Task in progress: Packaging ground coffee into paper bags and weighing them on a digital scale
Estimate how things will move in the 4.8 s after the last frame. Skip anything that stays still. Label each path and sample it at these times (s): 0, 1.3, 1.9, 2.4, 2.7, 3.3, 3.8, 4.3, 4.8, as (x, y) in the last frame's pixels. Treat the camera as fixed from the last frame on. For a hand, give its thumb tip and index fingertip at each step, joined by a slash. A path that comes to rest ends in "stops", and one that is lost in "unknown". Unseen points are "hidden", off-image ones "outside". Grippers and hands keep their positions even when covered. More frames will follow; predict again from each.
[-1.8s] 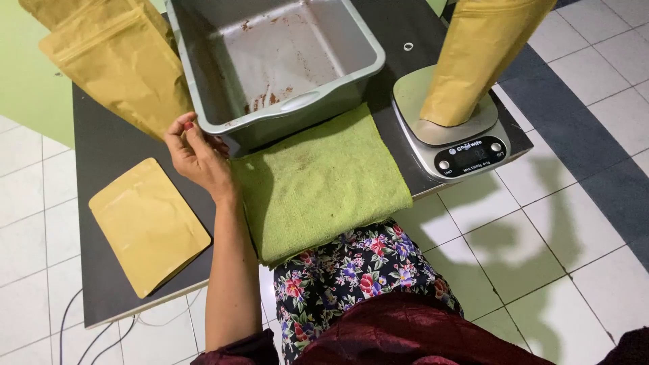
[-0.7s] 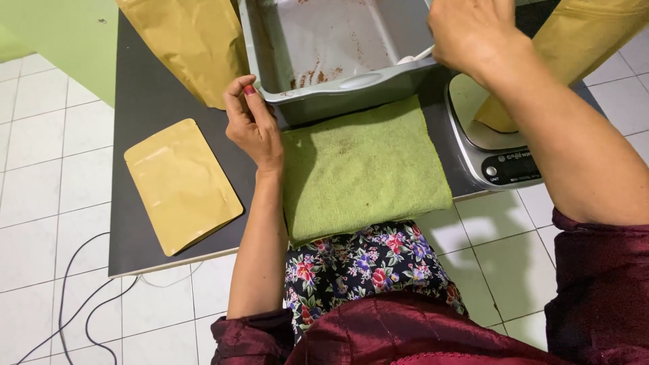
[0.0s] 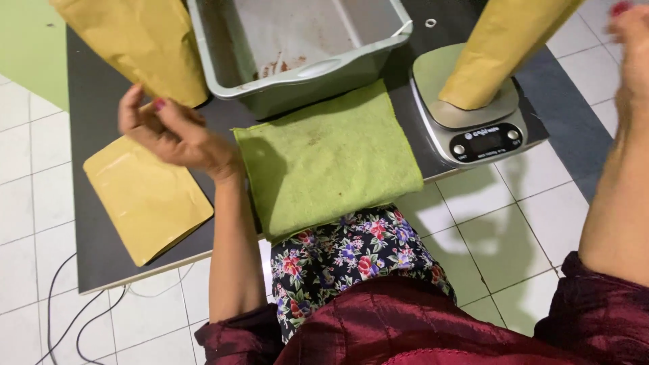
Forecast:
open kraft paper coffee pouch: (499, 46) (499, 46) (348, 131) (346, 125) (343, 123) (337, 130) (337, 130) (333, 132) (331, 135)
left hand: (157, 100)/(139, 87) (287, 181)/(281, 166) (313, 179)/(308, 172) (351, 190)/(315, 145) (346, 190)/(317, 157) (347, 191)/(325, 161) (344, 172)/(330, 158) (326, 160)/(323, 155) (295, 153)/(299, 153)
right hand: (606, 26)/(618, 15) (387, 128)/(389, 112) (371, 158)/(369, 151) (344, 191)/(360, 143) (346, 190)/(361, 148) (341, 191)/(354, 152) (342, 183)/(351, 154) (347, 164)/(350, 155) (369, 136)/(370, 138)

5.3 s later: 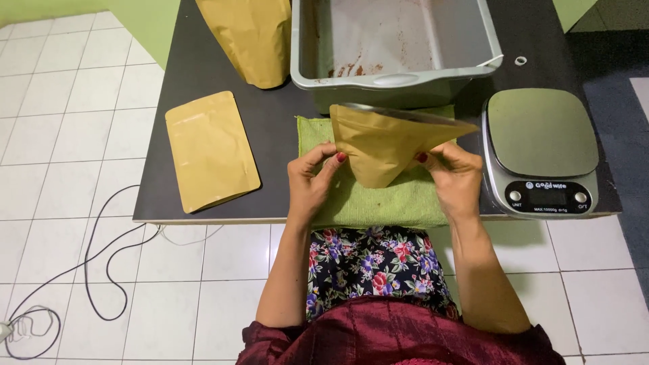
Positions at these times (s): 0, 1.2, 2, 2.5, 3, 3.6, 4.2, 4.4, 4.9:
open kraft paper coffee pouch: (389, 142) (392, 125) (387, 123) (389, 117) (387, 117) (387, 112) (387, 119) (388, 129) (391, 128)
left hand: (346, 155)/(350, 151) (344, 137)/(350, 130) (347, 158)/(346, 158) (345, 163)/(340, 163) (373, 158)/(359, 123) (360, 149)/(356, 134) (370, 136)/(363, 116) (369, 129)/(364, 119) (358, 108)/(361, 109)
right hand: (416, 154)/(416, 155) (444, 119)/(438, 122) (408, 157)/(408, 160) (411, 165)/(415, 173) (399, 145)/(410, 124) (406, 137)/(414, 123) (405, 131)/(413, 115) (411, 119)/(417, 110) (435, 97)/(435, 94)

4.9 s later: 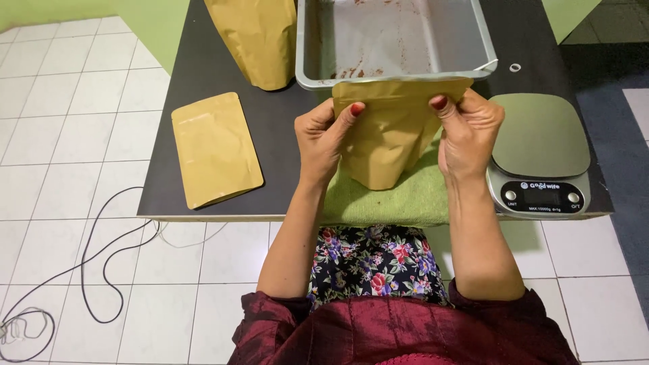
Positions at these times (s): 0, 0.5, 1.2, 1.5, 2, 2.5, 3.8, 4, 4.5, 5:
open kraft paper coffee pouch: (391, 128) (389, 127) (386, 120) (389, 117) (390, 115) (395, 118) (395, 115) (398, 121) (391, 121) (392, 122)
left hand: (361, 107)/(363, 108) (351, 93)/(356, 112) (335, 112)/(348, 120) (339, 121)/(350, 121) (348, 139)/(353, 142) (345, 148)/(351, 142) (351, 153)/(353, 153) (349, 154)/(351, 154) (346, 161)/(343, 158) (381, 185)/(340, 119)
right hand: (433, 99)/(433, 96) (440, 94)/(435, 93) (445, 103)/(432, 114) (437, 114)/(428, 117) (423, 125)/(428, 131) (427, 129)/(431, 127) (413, 141)/(417, 144) (417, 148)/(419, 150) (408, 157)/(406, 154) (378, 183)/(398, 147)

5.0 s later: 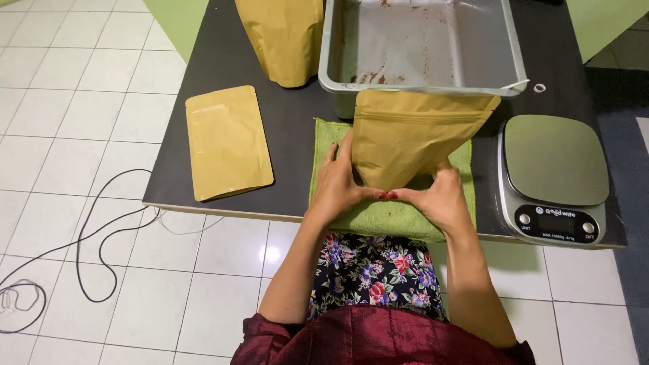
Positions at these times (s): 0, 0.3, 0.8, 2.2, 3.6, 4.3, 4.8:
open kraft paper coffee pouch: (409, 136) (409, 139) (414, 139) (407, 137) (402, 141) (400, 154) (399, 154)
left hand: (391, 199)/(355, 127) (391, 198)/(363, 133) (387, 195)/(367, 143) (389, 192)/(377, 169) (392, 186)/(379, 174) (377, 165)/(375, 170) (359, 151)/(364, 175)
right hand: (387, 197)/(412, 162) (385, 197)/(413, 166) (389, 193)/(414, 163) (389, 194)/(406, 168) (392, 183)/(401, 169) (403, 169)/(410, 162) (432, 153)/(425, 163)

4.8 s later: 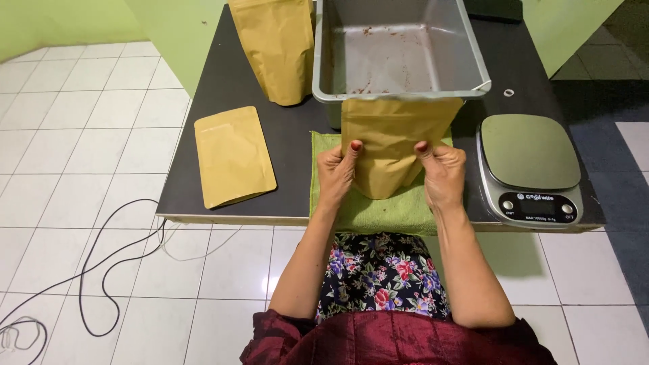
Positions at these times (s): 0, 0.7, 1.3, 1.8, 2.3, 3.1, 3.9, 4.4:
left hand: (356, 141)/(361, 163) (341, 127)/(354, 150) (345, 107)/(353, 128) (338, 115)/(349, 139) (352, 119)/(356, 143) (348, 159)/(358, 164) (351, 171)/(359, 170) (353, 179)/(356, 175)
right hand: (419, 141)/(415, 151) (433, 123)/(426, 152) (436, 95)/(433, 128) (436, 103)/(428, 127) (431, 119)/(426, 126) (418, 163)/(419, 162) (412, 175)/(414, 173) (414, 181)/(415, 172)

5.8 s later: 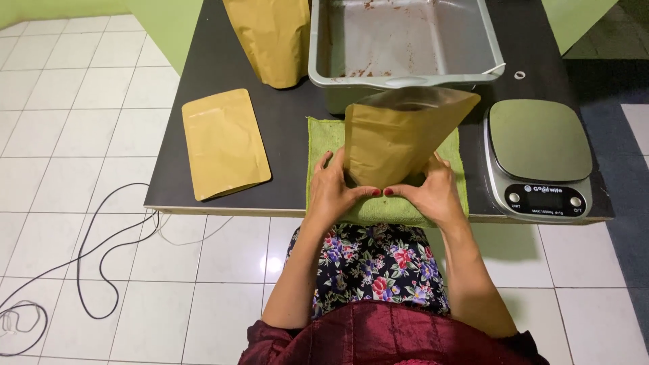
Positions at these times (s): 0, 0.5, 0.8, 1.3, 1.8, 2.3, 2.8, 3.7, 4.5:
left hand: (378, 197)/(353, 151) (376, 195)/(356, 166) (375, 195)/(358, 171) (374, 194)/(358, 172) (374, 195)/(358, 171) (384, 189)/(369, 174) (389, 182)/(378, 168) (351, 145)/(359, 163) (382, 119)/(377, 122)
right hand: (379, 192)/(404, 163) (384, 191)/(396, 170) (405, 159)/(418, 142) (392, 177)/(404, 160) (393, 182)/(401, 163) (394, 180)/(401, 165) (400, 168)/(408, 160) (442, 139)/(437, 147) (429, 107)/(437, 108)

